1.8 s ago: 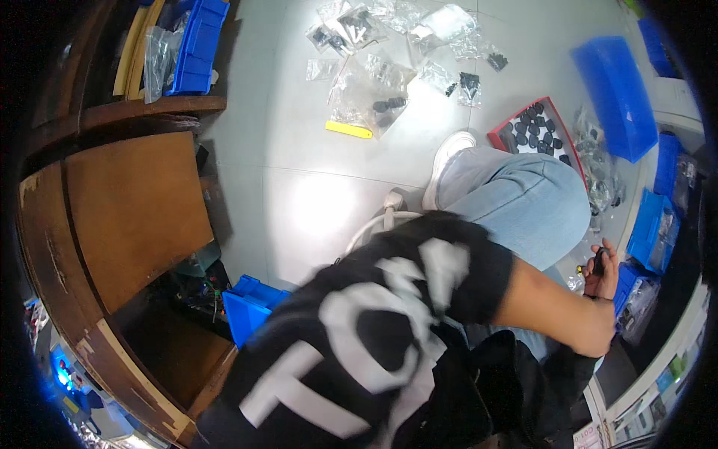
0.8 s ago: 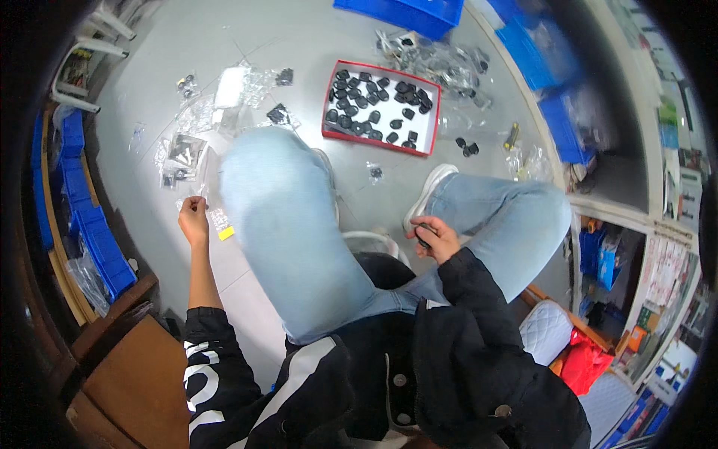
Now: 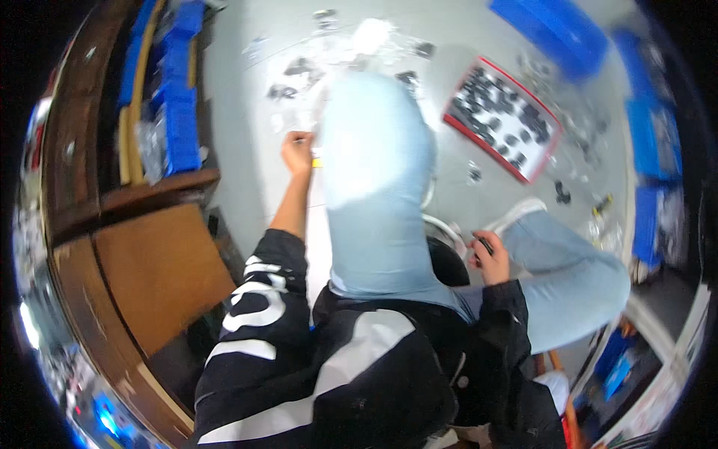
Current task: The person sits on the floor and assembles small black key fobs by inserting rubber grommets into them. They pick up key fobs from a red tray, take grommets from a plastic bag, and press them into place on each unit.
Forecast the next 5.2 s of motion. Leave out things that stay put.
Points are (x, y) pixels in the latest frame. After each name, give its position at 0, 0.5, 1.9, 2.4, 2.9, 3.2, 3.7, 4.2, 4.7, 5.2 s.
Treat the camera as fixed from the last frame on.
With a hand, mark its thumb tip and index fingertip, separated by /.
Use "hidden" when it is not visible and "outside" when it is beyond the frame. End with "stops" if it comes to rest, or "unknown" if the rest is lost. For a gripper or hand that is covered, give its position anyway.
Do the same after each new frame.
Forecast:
black key fob shell: (486, 245) (482, 248) (465, 234) (454, 226) (468, 236) (469, 243) (468, 238) (471, 229) (466, 234) (465, 228)
large clear bag with yellow strip: (315, 132) (327, 132) (349, 69) (349, 69) (349, 69) hidden hidden hidden hidden hidden
small flat grey packet: hidden (464, 119) (464, 119) (461, 120) (481, 102) (485, 101) (463, 123) stops
left hand: (311, 136)/(306, 137) (303, 145)/(300, 144) (291, 87)/(291, 88) (443, 114)/(453, 109) (468, 91)/(458, 86) (472, 92)/(468, 90) (451, 124)/(449, 123) (515, 126)/(505, 124) outside outside
right hand: (476, 241)/(474, 234) (478, 241)/(476, 235) (460, 228)/(453, 223) (453, 221)/(450, 214) (465, 233)/(462, 221) (464, 237)/(460, 225) (462, 233)/(455, 224) (468, 226)/(467, 214) (461, 228)/(458, 220) (459, 227)/(458, 216)

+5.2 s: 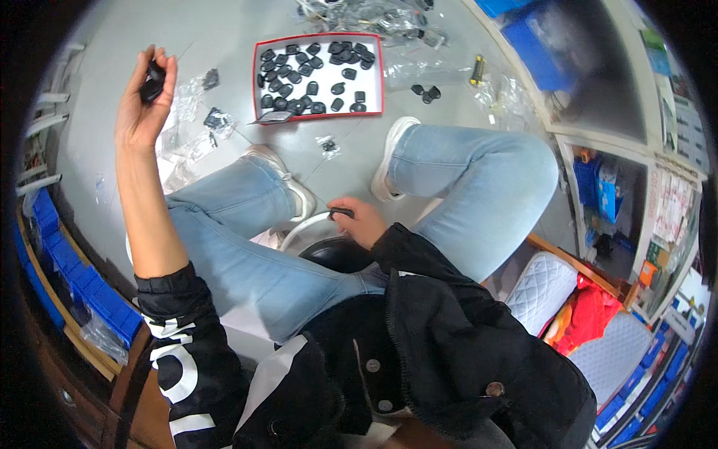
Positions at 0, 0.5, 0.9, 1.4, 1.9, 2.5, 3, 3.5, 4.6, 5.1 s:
black key fob shell: (342, 212) (344, 210) (340, 202) (329, 204) (320, 206) (308, 215) (301, 191) (296, 174) (301, 177) (305, 182)
pair of black key fob shells: (151, 82) (156, 77) (160, 77) (163, 78) (167, 78) (169, 77) hidden hidden (308, 61) (316, 68)
left hand: (140, 62)/(152, 52) (145, 56)/(160, 46) (148, 55)/(161, 42) (143, 52)/(159, 41) (151, 51)/(165, 38) (155, 49)/(161, 48) (217, 87)/(223, 85) (265, 107)/(266, 102) (310, 49)/(314, 53) (308, 39)/(339, 58)
right hand: (335, 217)/(329, 206) (336, 212)/(329, 200) (349, 201)/(343, 185) (349, 195)/(346, 189) (347, 197)/(342, 193) (336, 204)/(330, 200) (326, 190)/(321, 190) (313, 199)/(308, 201) (305, 199)/(301, 200) (307, 195)/(302, 194)

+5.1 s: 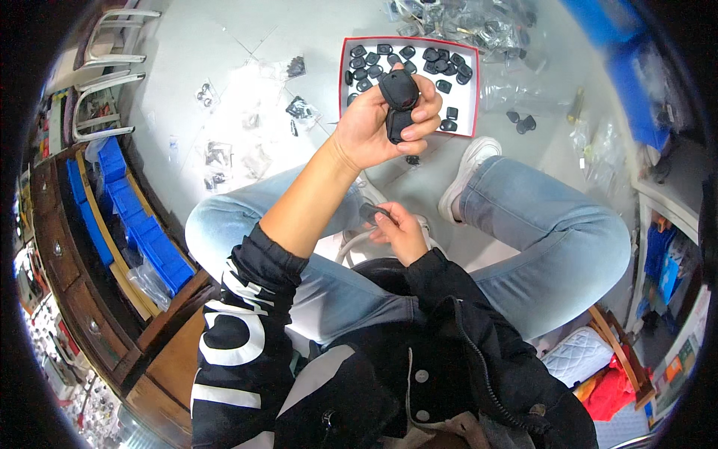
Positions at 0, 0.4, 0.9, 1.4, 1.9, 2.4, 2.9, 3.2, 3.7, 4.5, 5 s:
black key fob shell: (374, 213) (377, 225) (377, 223) (689, 238) (512, 136) (510, 138) (510, 138) (510, 138) (510, 138) hidden hidden
pair of black key fob shells: (399, 101) (377, 143) (367, 158) (344, 108) (178, 92) (196, 76) (214, 166) (277, 172) (263, 152) (220, 87) (397, 226)
zip bag of small black inserts: (301, 110) (301, 110) (301, 110) (301, 110) (301, 110) (301, 110) (301, 110) (301, 110) (299, 112) (244, 80) (469, 182)
left hand: (393, 61)/(426, 95) (371, 100)/(404, 135) (358, 127)/(395, 148) (337, 80)/(355, 94) (171, 78)/(191, 68) (179, 59)/(209, 45) (205, 151)/(211, 143) (286, 163)/(283, 168) (320, 132)/(311, 127) (231, 86)/(236, 71) (433, 217)/(435, 172)
right hand: (377, 215)/(373, 211) (384, 216)/(381, 211) (390, 214)/(388, 210) (677, 226)/(673, 206) (512, 145)/(512, 150) (521, 153)/(515, 155) (668, 99)/(660, 84) (550, 119)/(540, 90) (503, 109)/(499, 87) (347, 104)/(326, 81) (470, 179)/(448, 131)

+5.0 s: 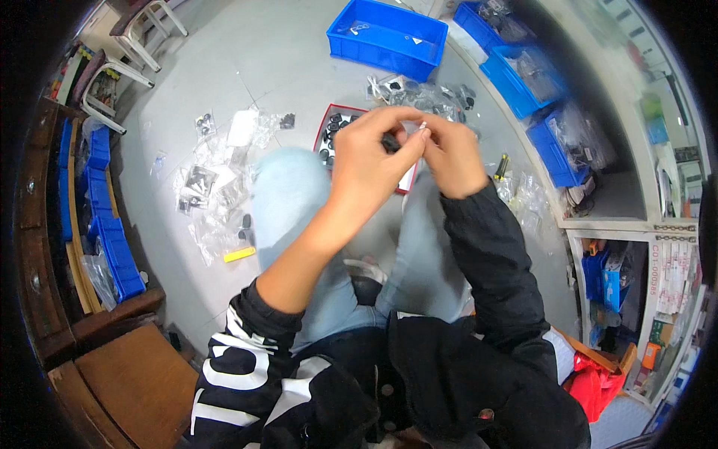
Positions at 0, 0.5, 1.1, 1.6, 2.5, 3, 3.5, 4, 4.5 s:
pair of black key fob shells: (390, 143) hidden hidden hidden (330, 220) (332, 223) (355, 228) (374, 236) (366, 236)
zip bag of small black inserts: (420, 129) (411, 227) (418, 205) (402, 204) (397, 202) (397, 201) (399, 202) stops
small black insert: hidden hidden hidden hidden hidden hidden hidden (448, 231) (413, 237)
left hand: (407, 134)/(408, 117) (389, 220)/(392, 229) (395, 214)/(387, 198) (387, 214)/(383, 204) (319, 191)/(361, 189) (324, 205)/(357, 192) (362, 221)/(380, 202) (366, 214)/(401, 224) (371, 244)/(390, 224)
right hand: (420, 138)/(409, 121) (439, 227)/(424, 214) (436, 214)/(430, 198) (412, 212)/(412, 199) (403, 209)/(403, 198) (414, 207)/(413, 197) (427, 205)/(425, 194) (451, 232)/(450, 227) (421, 245)/(411, 222)

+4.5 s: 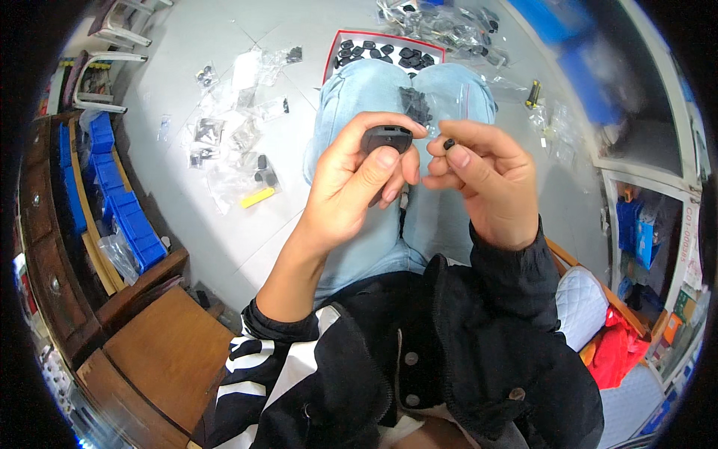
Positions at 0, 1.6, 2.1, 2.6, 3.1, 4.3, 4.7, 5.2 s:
pair of black key fob shells: (386, 144) (354, 125) (363, 126) (377, 129) (431, 133) hidden hidden (377, 108)
zip bag of small black inserts: (432, 106) (432, 106) (432, 113) (426, 113) (459, 125) (468, 129) (462, 126) (433, 109)
small black insert: (449, 144) (515, 105) hidden hidden hidden hidden hidden hidden
left hand: (393, 152)/(418, 129) (372, 131)/(381, 124) (374, 129)/(378, 127) (390, 132)/(394, 124) (436, 139)/(435, 132) (438, 151)/(460, 127) (436, 150)/(459, 125) (387, 115)/(387, 97)
right hand: (461, 153)/(445, 125) (511, 117)/(512, 103) (476, 116)/(475, 107) (458, 126)/(451, 103) (488, 145)/(479, 130) (479, 142)/(478, 117) (471, 139)/(471, 117) (460, 92)/(460, 83)

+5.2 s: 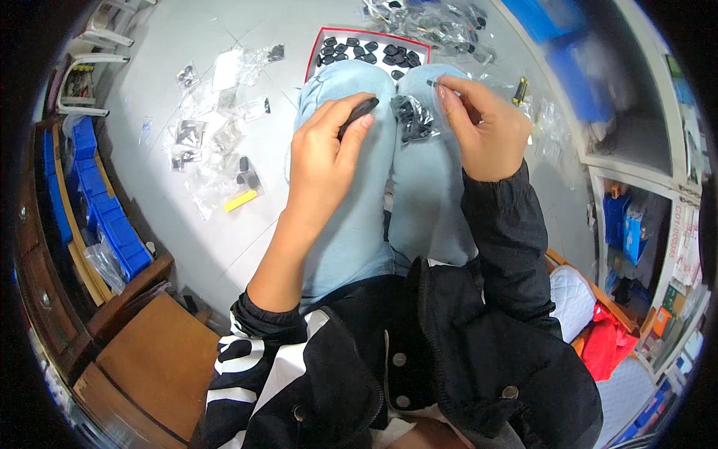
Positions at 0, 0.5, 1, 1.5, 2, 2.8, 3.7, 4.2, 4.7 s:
pair of black key fob shells: (359, 113) (372, 122) (395, 155) (380, 156) (396, 160) (408, 148) (410, 151) (355, 148) (357, 142)
small black insert: (432, 84) (478, 111) (444, 163) (479, 157) (435, 154) (452, 138) (448, 145) (484, 121) (447, 121)
left hand: (369, 121)/(370, 102) (380, 126)/(394, 114) (431, 158)/(430, 166) (421, 169)/(427, 149) (432, 181)/(437, 158) (447, 167)/(439, 161) (444, 166)/(445, 189) (388, 147)/(392, 149) (383, 140)/(390, 138)
right hand: (447, 97)/(447, 87) (490, 124)/(486, 110) (444, 181)/(451, 145) (470, 169)/(485, 140) (449, 158)/(449, 138) (462, 138)/(464, 118) (452, 134)/(457, 135) (492, 127)/(495, 109) (461, 131)/(465, 118)

